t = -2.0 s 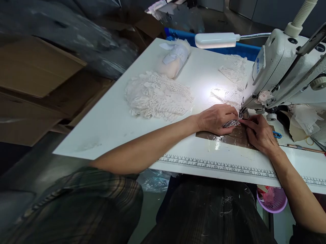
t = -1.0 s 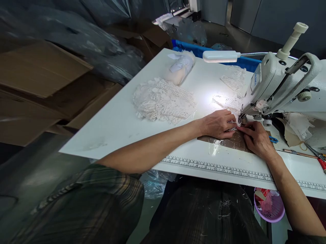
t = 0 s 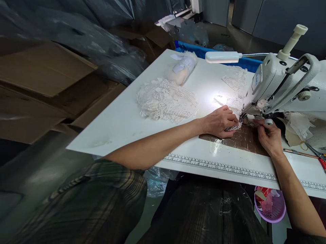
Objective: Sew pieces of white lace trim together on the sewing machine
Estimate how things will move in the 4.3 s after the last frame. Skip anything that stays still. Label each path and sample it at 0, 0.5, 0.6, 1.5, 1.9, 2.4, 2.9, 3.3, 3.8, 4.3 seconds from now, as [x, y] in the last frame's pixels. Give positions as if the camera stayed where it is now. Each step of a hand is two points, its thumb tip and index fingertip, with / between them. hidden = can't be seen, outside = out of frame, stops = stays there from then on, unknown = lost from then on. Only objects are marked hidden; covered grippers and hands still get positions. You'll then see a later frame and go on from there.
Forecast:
white lace piece: [235, 122] [235, 119] [236, 118] [232, 108] [232, 106] [235, 102] [233, 105] stops
white lace piece: hidden hidden hidden hidden hidden hidden hidden hidden [189, 107] [215, 140]
left hand: [234, 131]/[236, 129] [234, 131]/[236, 128] [234, 130]/[236, 128] [234, 131]/[235, 124] [235, 131]/[235, 122] [234, 120]/[238, 118] [243, 90]/[239, 96] [215, 115]/[216, 107] [190, 110]/[186, 116] [215, 124]/[213, 124]
right hand: [257, 125]/[249, 122] [246, 132]/[236, 127] [245, 133]/[236, 127] [243, 130]/[239, 124] [256, 117]/[249, 124] [258, 131]/[256, 127] [254, 135]/[253, 131] stops

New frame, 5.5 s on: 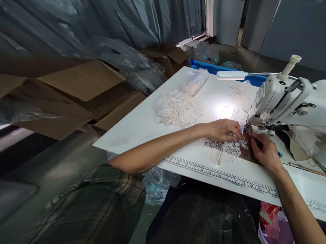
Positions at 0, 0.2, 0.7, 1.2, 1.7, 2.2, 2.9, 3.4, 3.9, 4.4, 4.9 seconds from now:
white lace piece: [224, 148] [225, 149] [228, 151] [229, 140] [234, 138] stops
left hand: [236, 141]/[239, 141] [237, 141]/[237, 142] [236, 137]/[233, 139] [242, 127]/[238, 119] [238, 144]/[235, 146] [238, 144]/[238, 145] [237, 146]/[236, 147] [237, 146]/[236, 147] [239, 150]/[238, 141] [238, 150]/[236, 141] [240, 149]/[240, 139]
right hand: [251, 139]/[247, 135] [252, 140]/[247, 136] [239, 147]/[241, 154] [243, 143]/[249, 150] [249, 142]/[241, 134] [248, 153]/[237, 150] [251, 148]/[241, 141] [248, 152]/[238, 146] stops

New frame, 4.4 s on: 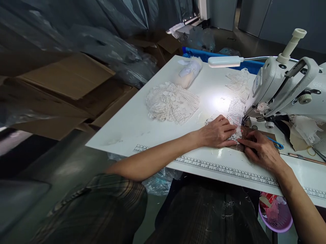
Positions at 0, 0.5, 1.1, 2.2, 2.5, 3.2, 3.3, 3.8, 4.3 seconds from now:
white lace piece: [232, 131] [234, 130] [234, 122] [235, 120] [235, 120] [234, 113] [234, 112] [236, 117] [235, 111]
left hand: [236, 143]/[234, 134] [238, 142]/[238, 131] [238, 129]/[241, 126] [237, 128]/[242, 125] [238, 128]/[238, 131] [239, 124]/[238, 125] [240, 125]/[237, 125] [235, 129]/[236, 129] [239, 122]/[238, 124]
right hand: [247, 145]/[236, 140] [245, 145]/[236, 140] [245, 140]/[237, 134] [245, 139]/[237, 134] [245, 140]/[237, 134] [244, 135]/[239, 128] [245, 135]/[239, 127] [256, 134]/[251, 131] [245, 137]/[239, 129]

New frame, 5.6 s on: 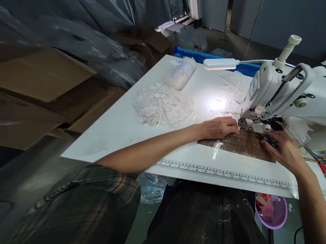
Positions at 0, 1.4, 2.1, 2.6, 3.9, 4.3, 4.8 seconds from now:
white lace piece: [231, 115] [228, 108] [232, 115] [233, 113] [232, 115] [233, 112] [232, 109]
blue thread snips: [268, 140] [244, 127] [261, 144] [272, 136] stops
left hand: [233, 128]/[235, 134] [233, 123]/[238, 116] [236, 127]/[228, 126] [234, 126]/[233, 128] [235, 128]/[234, 131] [233, 132]/[232, 133] [231, 132]/[233, 130]
right hand: [262, 139]/[261, 134] [238, 125]/[242, 130] [254, 142]/[255, 142] [246, 130]/[244, 133] [245, 135]/[237, 130] [243, 137]/[236, 131] [241, 136]/[237, 128]

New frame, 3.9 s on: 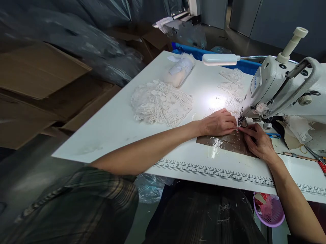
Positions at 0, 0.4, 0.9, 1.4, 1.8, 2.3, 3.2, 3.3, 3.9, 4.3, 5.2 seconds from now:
white lace piece: [232, 113] [233, 111] [232, 108] [231, 106] [232, 103] [232, 107] stops
white lace piece: hidden hidden hidden hidden hidden hidden [178, 102] [182, 110] [215, 141] [213, 143] [226, 135]
blue thread snips: [272, 135] [272, 135] [272, 135] hidden hidden hidden hidden hidden hidden hidden [252, 132]
left hand: [235, 127]/[233, 130] [232, 131]/[232, 132] [231, 131]/[233, 129] [231, 133]/[234, 126] [234, 127]/[236, 121] [241, 92]/[236, 99] [180, 108]/[178, 112] [189, 113]/[187, 117] [206, 132]/[208, 128] [215, 140]/[215, 137] [216, 118]/[221, 118]
right hand: [245, 135]/[237, 129] [243, 136]/[235, 130] [240, 135]/[236, 127] [254, 120]/[250, 129] [260, 132]/[257, 129] [257, 138]/[256, 133] [260, 139]/[258, 130] [258, 138]/[258, 130] [265, 134]/[261, 133] [244, 141]/[244, 149] [242, 131]/[244, 135]

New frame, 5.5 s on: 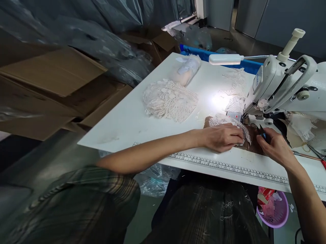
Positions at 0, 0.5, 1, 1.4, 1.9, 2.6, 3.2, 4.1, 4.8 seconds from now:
white lace piece: [229, 127] [230, 131] [229, 133] [228, 132] [227, 131] [228, 128] [229, 137] [226, 130] [228, 130]
blue thread snips: [262, 133] [252, 130] [245, 135] [245, 137] [246, 137] hidden hidden [273, 133] [273, 133]
left hand: [235, 144]/[242, 146] [234, 131]/[236, 133] [240, 136]/[236, 125] [238, 137]/[236, 123] [237, 138]/[235, 122] [239, 158]/[246, 138] [239, 132]/[242, 136] [237, 131]/[242, 130] [237, 131]/[236, 134]
right hand: [255, 135]/[256, 137] [255, 125]/[249, 143] [246, 133]/[245, 148] [240, 135]/[238, 139] [237, 133]/[239, 133] [259, 132]/[256, 135] [255, 134]/[251, 136] [239, 131]/[238, 132] [246, 134]/[237, 130]

